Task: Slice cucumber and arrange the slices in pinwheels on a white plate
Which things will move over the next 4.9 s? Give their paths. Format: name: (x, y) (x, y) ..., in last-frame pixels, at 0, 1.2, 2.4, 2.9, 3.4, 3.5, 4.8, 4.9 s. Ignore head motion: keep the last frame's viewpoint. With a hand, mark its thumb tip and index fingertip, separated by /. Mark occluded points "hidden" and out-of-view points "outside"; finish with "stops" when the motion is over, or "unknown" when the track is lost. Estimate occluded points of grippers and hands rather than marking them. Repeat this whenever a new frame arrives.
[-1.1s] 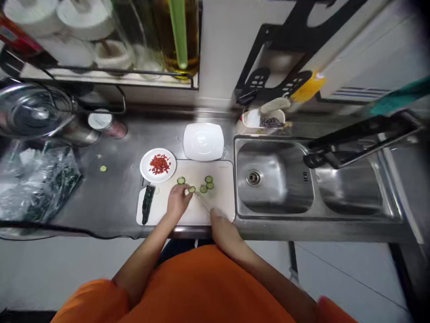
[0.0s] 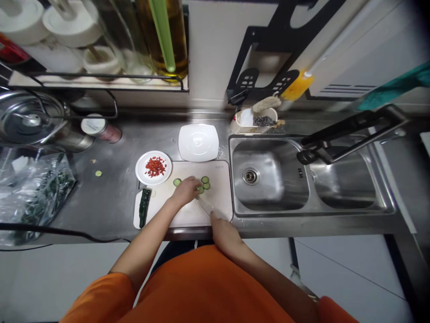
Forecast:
round cucumber slice: (200, 189) (191, 190) (190, 190) (191, 190) (178, 181) stops
round cucumber slice: (205, 179) (205, 179) (205, 179) (205, 179) (205, 179) (205, 179) (191, 186) (190, 189)
left hand: (199, 190)/(203, 186) (188, 194)/(188, 188) (188, 194)/(189, 188) (189, 194)/(189, 188) (174, 183)/(175, 181) (174, 183)/(174, 180) (189, 185)/(189, 186) (186, 189)/(187, 188)
right hand: (220, 224)/(213, 217) (218, 219)/(211, 213) (212, 217)/(205, 211) (219, 224)/(212, 215) stops

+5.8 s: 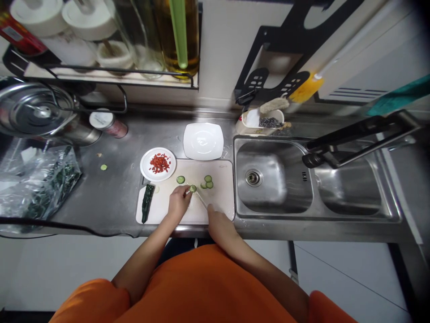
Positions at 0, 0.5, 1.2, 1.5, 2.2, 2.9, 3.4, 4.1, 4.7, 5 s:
round cucumber slice: (193, 188) (193, 188) (193, 188) (192, 188) (186, 183) (181, 179) stops
round cucumber slice: (208, 179) (208, 179) (208, 179) (208, 179) (208, 179) (205, 180) (192, 188) stops
left hand: (190, 191)/(191, 187) (190, 191)/(191, 187) (190, 191)/(190, 188) (189, 188)/(189, 189) (199, 179)/(200, 171) (205, 179)/(206, 177) (188, 193)/(192, 185) (193, 191)/(193, 187) stops
right hand: (216, 220)/(209, 212) (215, 219)/(208, 210) (219, 224)/(211, 216) (222, 225)/(214, 216) (222, 226)/(215, 213) (222, 226)/(215, 215) (223, 226)/(215, 215) (223, 223)/(215, 214) (215, 217)/(208, 213) (215, 218)/(208, 211)

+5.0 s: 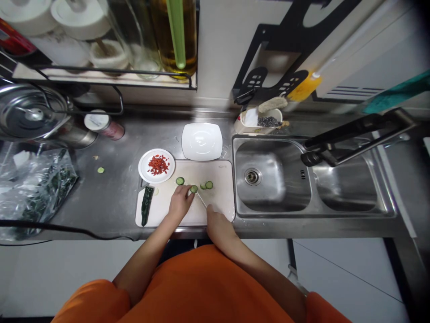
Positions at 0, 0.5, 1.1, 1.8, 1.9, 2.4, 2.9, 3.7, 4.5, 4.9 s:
round cucumber slice: (193, 188) (193, 189) (189, 184) (180, 181) stops
round cucumber slice: (209, 185) (209, 185) (209, 185) (209, 185) (209, 185) (209, 185) (194, 187) stops
left hand: (192, 193)/(193, 186) (192, 192)/(193, 186) (186, 186)/(186, 186) (204, 185)/(208, 180) (207, 185)/(209, 184) (209, 184)/(211, 183) (192, 186)/(192, 186) (190, 192)/(192, 185) stops
right hand: (215, 219)/(209, 212) (214, 219)/(207, 211) (223, 227)/(215, 218) (222, 225)/(215, 214) (222, 226)/(214, 215) (222, 226)/(215, 214) (224, 226)/(216, 216) (219, 220)/(211, 209) (215, 217)/(208, 209) (214, 216)/(206, 210)

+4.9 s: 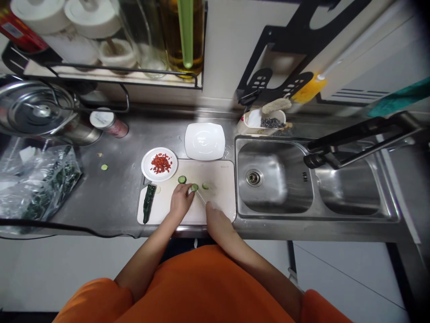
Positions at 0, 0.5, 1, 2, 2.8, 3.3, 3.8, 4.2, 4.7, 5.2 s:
kitchen knife with black handle: (205, 203) (211, 208) (212, 208) (214, 207) (231, 188) (232, 186) (231, 200) stops
white square plate: (205, 142) (205, 142) (205, 142) (205, 142) (205, 142) (205, 142) (205, 142) (205, 141) (207, 163) (208, 181)
round cucumber slice: (194, 188) (195, 189) (183, 179) hidden (182, 180) stops
crescent-shaped cucumber scrap: (205, 187) (205, 187) (205, 187) hidden hidden hidden hidden hidden (163, 190) (163, 190)
left hand: (192, 191)/(193, 184) (192, 189)/(193, 188) (179, 180)/(179, 177) unknown
right hand: (215, 216)/(208, 209) (224, 226)/(215, 214) (225, 226)/(216, 213) (225, 224)/(216, 214) (232, 210)/(230, 194) (229, 204)/(228, 190) (227, 188)/(226, 183) (226, 151)/(223, 150) (230, 175)/(225, 171) (230, 193)/(226, 190)

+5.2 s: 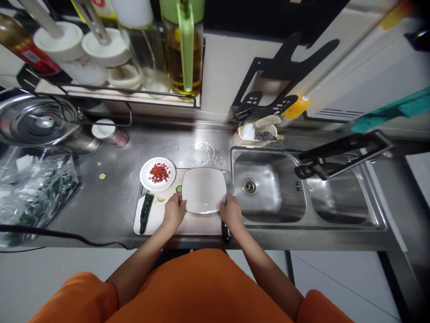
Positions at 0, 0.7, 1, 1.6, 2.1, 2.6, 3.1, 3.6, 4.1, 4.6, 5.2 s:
round cucumber slice: (179, 189) (179, 189) (179, 189) (179, 188) (178, 189) (178, 189) (179, 190) (193, 195) (201, 191) (206, 183) (204, 179)
left hand: (184, 200)/(184, 197) (183, 199)/(181, 196) (179, 191)/(177, 185) (175, 190)/(176, 188) (175, 191)/(174, 186) (176, 192)/(173, 189) (180, 195)/(177, 195) (195, 193)/(192, 193) (195, 180)/(196, 188) (203, 178)/(203, 174) (200, 174)/(203, 173)
right hand: (226, 202)/(222, 199) (225, 206)/(222, 201) (224, 206)/(222, 200) (214, 205)/(212, 196) (204, 201)/(201, 195) (204, 202)/(201, 197) (190, 194)/(185, 189) (198, 193)/(194, 194) (205, 191)/(204, 192) (210, 185)/(209, 185) (209, 179)/(208, 179)

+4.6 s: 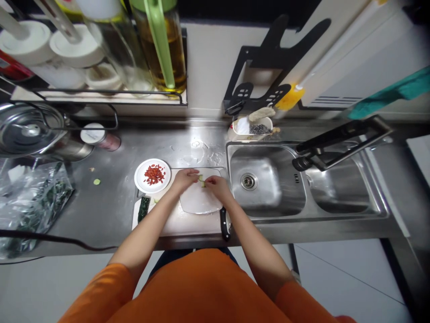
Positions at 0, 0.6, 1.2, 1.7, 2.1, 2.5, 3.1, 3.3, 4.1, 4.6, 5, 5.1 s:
round cucumber slice: hidden (173, 190) (173, 190) (173, 190) (173, 190) (173, 190) (172, 190) (172, 191) (198, 195) (199, 187) (201, 178) (201, 178)
left hand: (199, 177)/(199, 173) (196, 173)/(199, 171) (197, 183)/(202, 176) (197, 183)/(201, 175) (196, 183)/(202, 175) (195, 181)/(201, 173) (171, 195)/(170, 189) (171, 194)/(170, 190) (192, 190)/(197, 193) (198, 187)/(198, 183) (196, 177)/(196, 175) (195, 177)/(195, 175)
right hand: (206, 183)/(205, 184) (205, 177)/(204, 177) (204, 190)/(199, 181) (203, 190)/(200, 180) (204, 189)/(201, 181) (205, 189)/(201, 180) (204, 200)/(200, 193) (204, 202)/(200, 194) (199, 193)/(199, 194) (204, 184)/(203, 185) (207, 174)/(205, 174) (207, 173)/(205, 173)

